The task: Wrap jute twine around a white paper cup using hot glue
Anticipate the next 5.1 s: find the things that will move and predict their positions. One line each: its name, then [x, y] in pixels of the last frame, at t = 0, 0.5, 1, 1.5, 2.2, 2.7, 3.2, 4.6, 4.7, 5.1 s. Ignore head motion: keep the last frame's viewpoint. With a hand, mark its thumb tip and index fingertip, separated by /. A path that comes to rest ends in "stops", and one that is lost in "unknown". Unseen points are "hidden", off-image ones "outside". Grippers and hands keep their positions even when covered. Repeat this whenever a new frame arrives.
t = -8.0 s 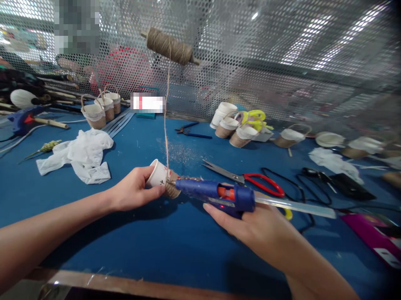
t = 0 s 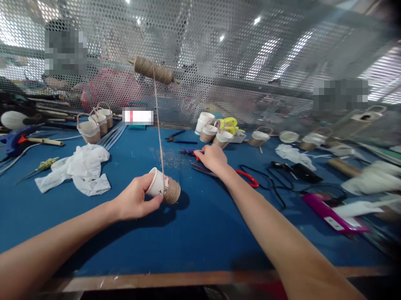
white paper cup partly wrapped in twine: [164, 187] [164, 188] [169, 195] [169, 195] [170, 194] [169, 194] [168, 191] [161, 192] [160, 191] [164, 191]
strand of jute twine: [159, 135] [169, 135] [174, 141] [175, 143] [170, 140] [168, 140] [168, 140] [163, 141] [162, 140] [160, 135]
left hand: [161, 196]/[167, 190] [165, 195]/[166, 190] [167, 207]/[168, 202] [166, 203]/[166, 202] [165, 205]/[169, 205] [164, 206]/[167, 209] [168, 201]/[168, 197] [166, 189]/[164, 190] stops
right hand: [187, 149]/[189, 152] [170, 163]/[174, 166] [176, 169]/[178, 173] [177, 169]/[179, 174] [171, 175]/[174, 179] [171, 175]/[174, 181] [172, 174]/[174, 178] [167, 180]/[167, 182] [167, 180]/[167, 182] [160, 130]/[163, 143]

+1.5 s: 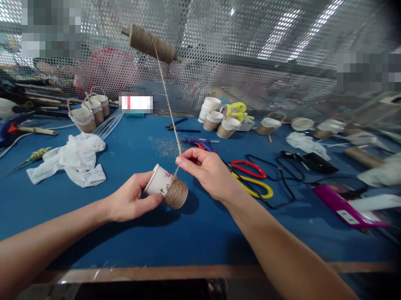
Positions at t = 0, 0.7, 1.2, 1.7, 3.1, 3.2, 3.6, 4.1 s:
white paper cup partly wrapped in twine: [167, 187] [169, 186] [167, 186] [166, 182] [158, 183] [158, 183] [162, 183] [161, 181]
strand of jute twine: [174, 129] [168, 126] [166, 126] [167, 126] [160, 128] [160, 126] [158, 121] [144, 124]
left hand: [164, 195]/[164, 194] [162, 197]/[167, 197] [161, 198]/[164, 202] [166, 194]/[166, 189] [163, 180]/[162, 181] [163, 179]/[160, 181] [162, 180]/[162, 179] [161, 178]/[163, 178]
right hand: [176, 159]/[179, 164] [170, 165]/[173, 170] [170, 165]/[173, 172] [171, 164]/[174, 168] [165, 171]/[166, 172] [165, 171]/[165, 173] [158, 116]/[161, 131] [141, 98]/[143, 98]

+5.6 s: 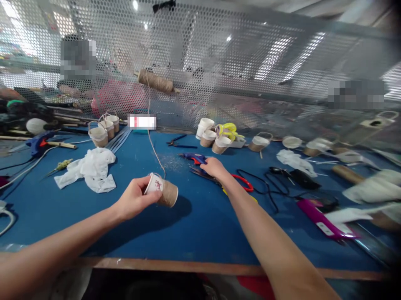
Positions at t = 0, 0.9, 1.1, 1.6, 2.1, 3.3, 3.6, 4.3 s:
white paper cup partly wrapped in twine: [162, 191] [159, 180] [156, 182] [159, 191] [161, 191] [157, 182] [155, 171] [154, 171]
scissors with red and yellow handles: [238, 183] [238, 183] [238, 183] [238, 183] [230, 173] hidden [196, 149] [190, 160]
strand of jute twine: [150, 140] [154, 140] [155, 141] [158, 143] [159, 143] [155, 139] [152, 135] [153, 134]
left hand: [164, 194]/[163, 191] [167, 185]/[169, 181] [166, 186]/[165, 182] [167, 194]/[167, 191] [167, 195]/[169, 192] [165, 187]/[165, 184] [162, 178]/[157, 171] [161, 177]/[153, 173]

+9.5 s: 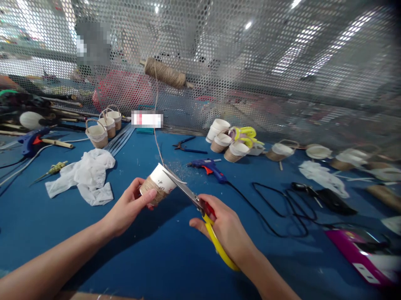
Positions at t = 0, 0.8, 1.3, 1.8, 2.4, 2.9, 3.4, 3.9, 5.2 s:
left hand: [157, 188]/[154, 188] [153, 185]/[151, 184] [155, 186]/[160, 187] [154, 186]/[158, 183] [154, 185]/[157, 182] [148, 179]/[159, 184] [154, 186]/[159, 187] stops

